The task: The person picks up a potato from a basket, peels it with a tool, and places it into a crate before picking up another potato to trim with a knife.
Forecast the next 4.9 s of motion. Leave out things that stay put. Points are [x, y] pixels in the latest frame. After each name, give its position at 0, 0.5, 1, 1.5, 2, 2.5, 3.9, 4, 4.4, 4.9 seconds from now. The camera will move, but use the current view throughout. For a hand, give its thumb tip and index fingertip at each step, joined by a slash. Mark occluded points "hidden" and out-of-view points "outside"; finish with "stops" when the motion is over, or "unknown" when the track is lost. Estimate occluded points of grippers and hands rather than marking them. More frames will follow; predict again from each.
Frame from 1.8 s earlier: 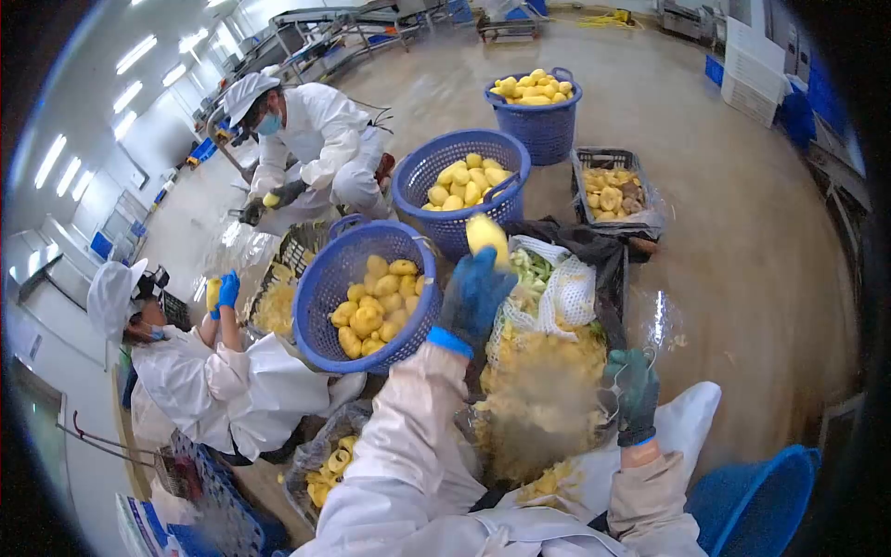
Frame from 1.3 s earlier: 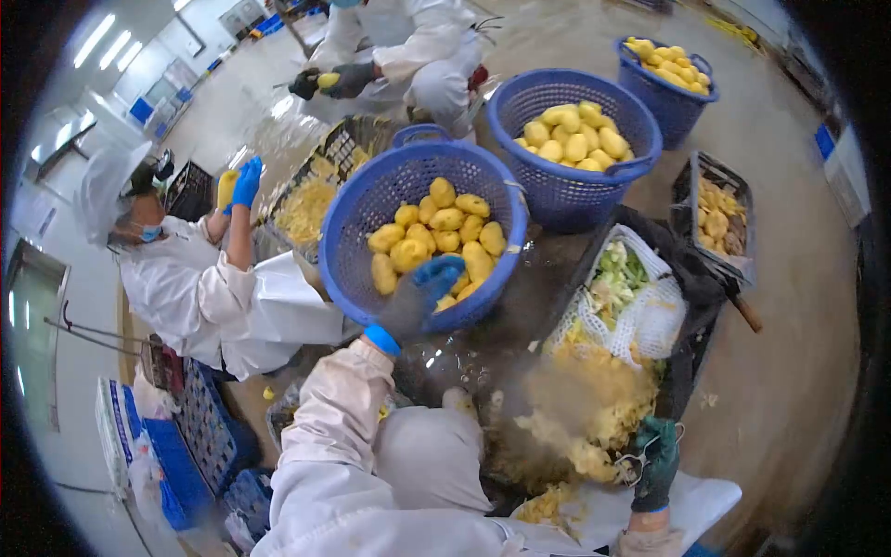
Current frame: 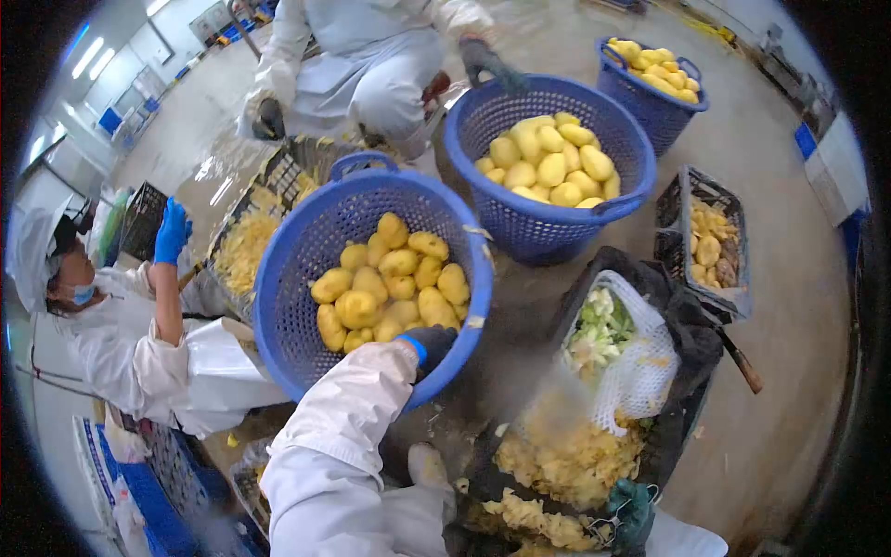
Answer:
metal Y-shaped peeler: [607, 528] [605, 546] outside outside outside outside outside outside outside outside
large oblong yellow potato: hidden [396, 396] outside outside outside outside outside outside outside outside
left hand: [438, 363]/[447, 337] [355, 393]/[415, 371] outside outside outside outside outside outside outside outside
right hand: [640, 488]/[625, 489] [648, 519]/[632, 511] outside outside outside outside outside outside outside/[620, 555] outside

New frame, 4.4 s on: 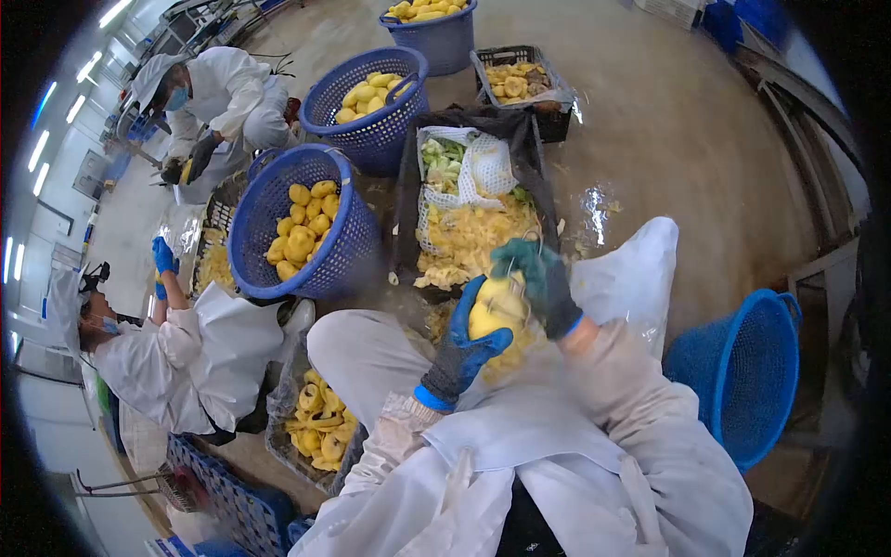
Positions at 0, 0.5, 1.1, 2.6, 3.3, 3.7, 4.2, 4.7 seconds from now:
metal Y-shaped peeler: [510, 292] [538, 252] [528, 270] [499, 298] [508, 293] [553, 248] [547, 245] [544, 254]
left hand: [504, 334]/[479, 287] [490, 335]/[489, 287] [495, 334]/[473, 285] [467, 291]/[496, 283] [504, 321]/[493, 285] [488, 303]/[506, 288] [494, 306]/[491, 273] [486, 302]/[484, 274]
right hand: [537, 235]/[522, 239] [550, 219]/[537, 219] [532, 240]/[522, 234] [514, 252]/[500, 244] [520, 248]/[508, 249] [570, 212]/[556, 214] [559, 210]/[547, 206] [555, 222]/[542, 224]

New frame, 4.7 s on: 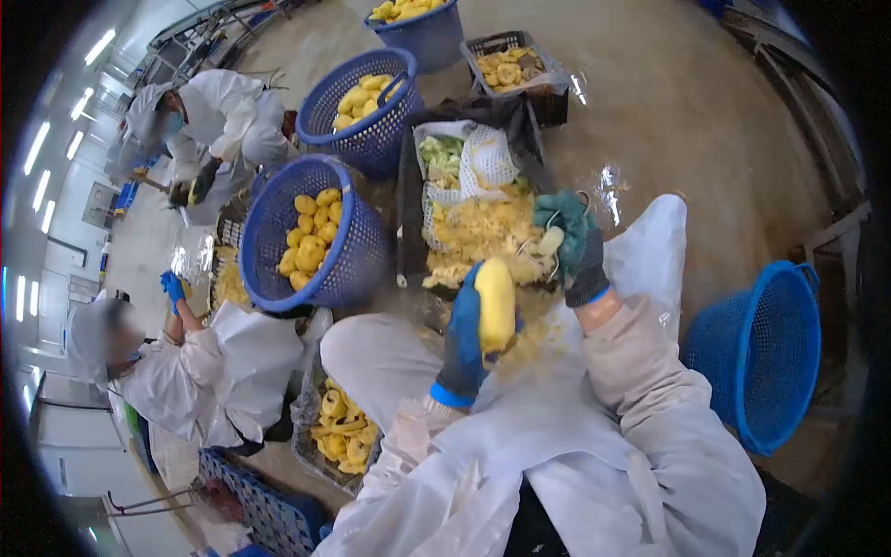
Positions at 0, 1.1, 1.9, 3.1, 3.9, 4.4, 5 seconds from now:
metal Y-shaped peeler: [544, 246] [523, 273] [520, 267] [523, 272] [543, 254] stops
large oblong yellow potato: [494, 305] [488, 298] [490, 298] [512, 316] [502, 309] stops
left hand: [486, 303]/[483, 273] [473, 293]/[489, 270] [470, 291]/[488, 274] [510, 315]/[511, 286] [479, 297]/[503, 284] [482, 297]/[504, 282] [480, 291]/[498, 276]
right hand: [552, 213]/[539, 216] [535, 235]/[515, 236] [536, 229]/[522, 226] [552, 214]/[535, 210] [539, 236]/[528, 226] [563, 220]/[544, 214] [552, 228]/[531, 233]

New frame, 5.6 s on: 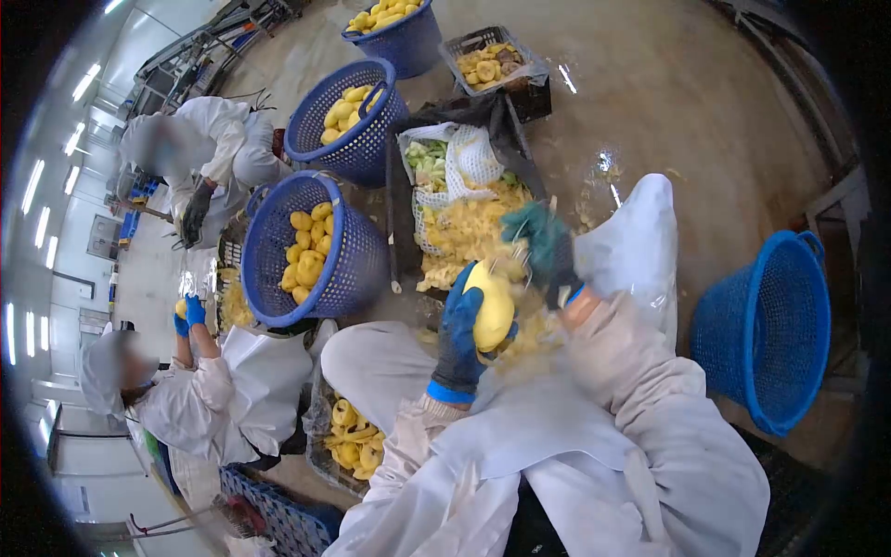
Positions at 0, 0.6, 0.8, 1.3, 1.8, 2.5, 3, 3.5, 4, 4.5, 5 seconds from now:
metal Y-shaped peeler: [518, 260] [508, 271] [535, 240] [529, 243] [526, 241] [504, 283] [502, 288] [503, 292] [515, 276] [478, 262] [491, 292]
large oblong yellow potato: [490, 306] [480, 296] [476, 300] [482, 306] [491, 317] [497, 325] [492, 328] [490, 323] [476, 331] [467, 330] [464, 299]
left hand: [475, 297]/[480, 271] [489, 303]/[473, 271] [481, 298]/[471, 273] [459, 292]/[487, 277] [463, 295]/[500, 291] [466, 309]/[508, 297] [498, 335]/[470, 273] [494, 341]/[460, 270] [474, 340]/[457, 270] [429, 317]/[474, 280] [435, 294]/[459, 276]
right hand: [527, 216]/[510, 223] [531, 219]/[512, 228] [544, 211]/[530, 217] [545, 202]/[524, 209] [537, 204]/[523, 208] [529, 213]/[512, 221] [528, 208]/[506, 224] [519, 212]/[506, 223] [530, 207]/[512, 224] [504, 203]/[485, 206] [513, 226]/[493, 236]

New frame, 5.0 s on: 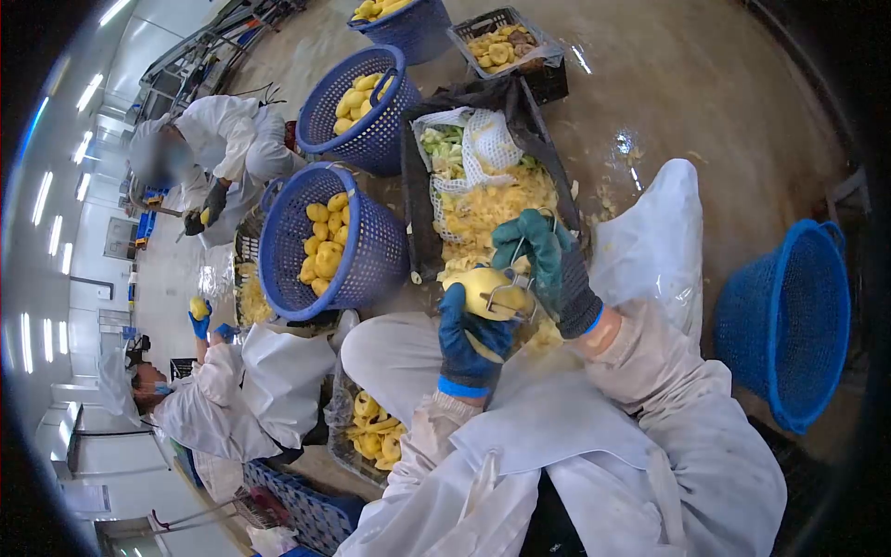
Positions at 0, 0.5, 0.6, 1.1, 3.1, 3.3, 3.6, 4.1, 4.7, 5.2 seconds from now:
metal Y-shaped peeler: [512, 285] [520, 272] [542, 244] [541, 232] [547, 244] [546, 245] [516, 285] [551, 243] [515, 271] [518, 253]
large oblong yellow potato: [484, 292] [485, 288] [479, 283] [479, 281] [504, 318] [501, 317] [510, 317] [498, 309] [505, 306] [495, 309]
left hand: [453, 288]/[478, 269] [455, 291]/[469, 269] [451, 286]/[467, 266] [449, 283]/[471, 265] [510, 324]/[511, 287] [488, 313]/[509, 282] [504, 324]/[517, 293] [477, 303]/[515, 287] [483, 306]/[511, 286] [460, 295]/[502, 276]
right hand: [534, 216]/[513, 226] [565, 196]/[542, 204] [572, 192]/[549, 198] [576, 184]/[555, 192] [561, 204]/[547, 210] [556, 204]/[545, 210] [526, 223]/[511, 227] [556, 204]/[540, 205] [542, 206]/[531, 211] [537, 197]/[521, 207]

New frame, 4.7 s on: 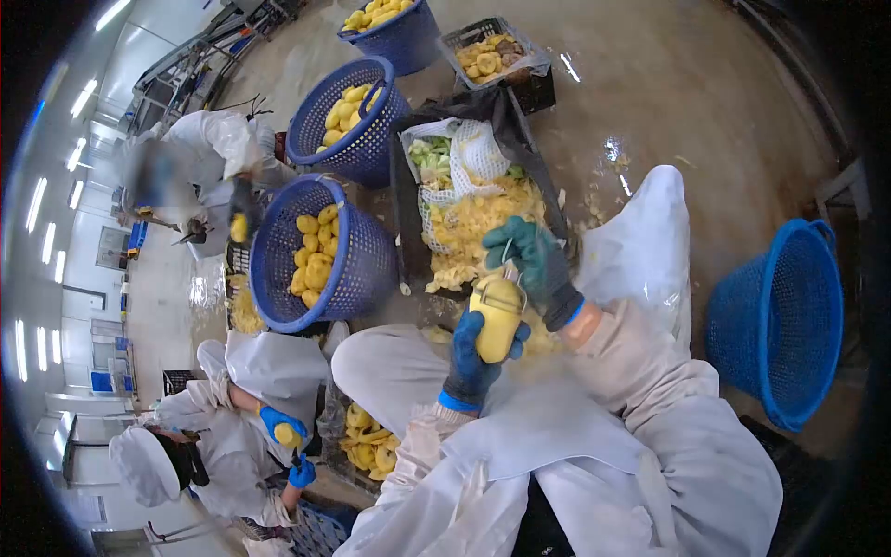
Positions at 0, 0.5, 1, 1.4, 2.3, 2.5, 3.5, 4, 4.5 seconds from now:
metal Y-shaped peeler: [503, 284] [506, 267] [529, 226] [505, 230] [506, 237] [508, 239] [461, 258] [491, 268] [478, 307]
large oblong yellow potato: [494, 317] [485, 320] [376, 184] [280, 139] [280, 139] [280, 139] hidden hidden hidden
plump yellow potato: hidden hidden hidden [267, 247] [311, 271] [297, 244] [451, 261] [451, 293] [470, 315]
left hand: [472, 319]/[499, 299] [450, 308]/[491, 289] [344, 178]/[364, 164] [349, 203]/[356, 190] [317, 267]/[302, 273] [288, 248]/[290, 244] [429, 273]/[458, 252] [431, 278]/[470, 256] [449, 295]/[484, 280]
right hand: [529, 220]/[518, 225] [524, 211]/[508, 220] [538, 168]/[525, 182] [493, 195]/[488, 201] [499, 198]/[497, 207] [501, 196]/[497, 209] [453, 204]/[449, 208] [495, 211]/[482, 223] [462, 262]/[458, 265]

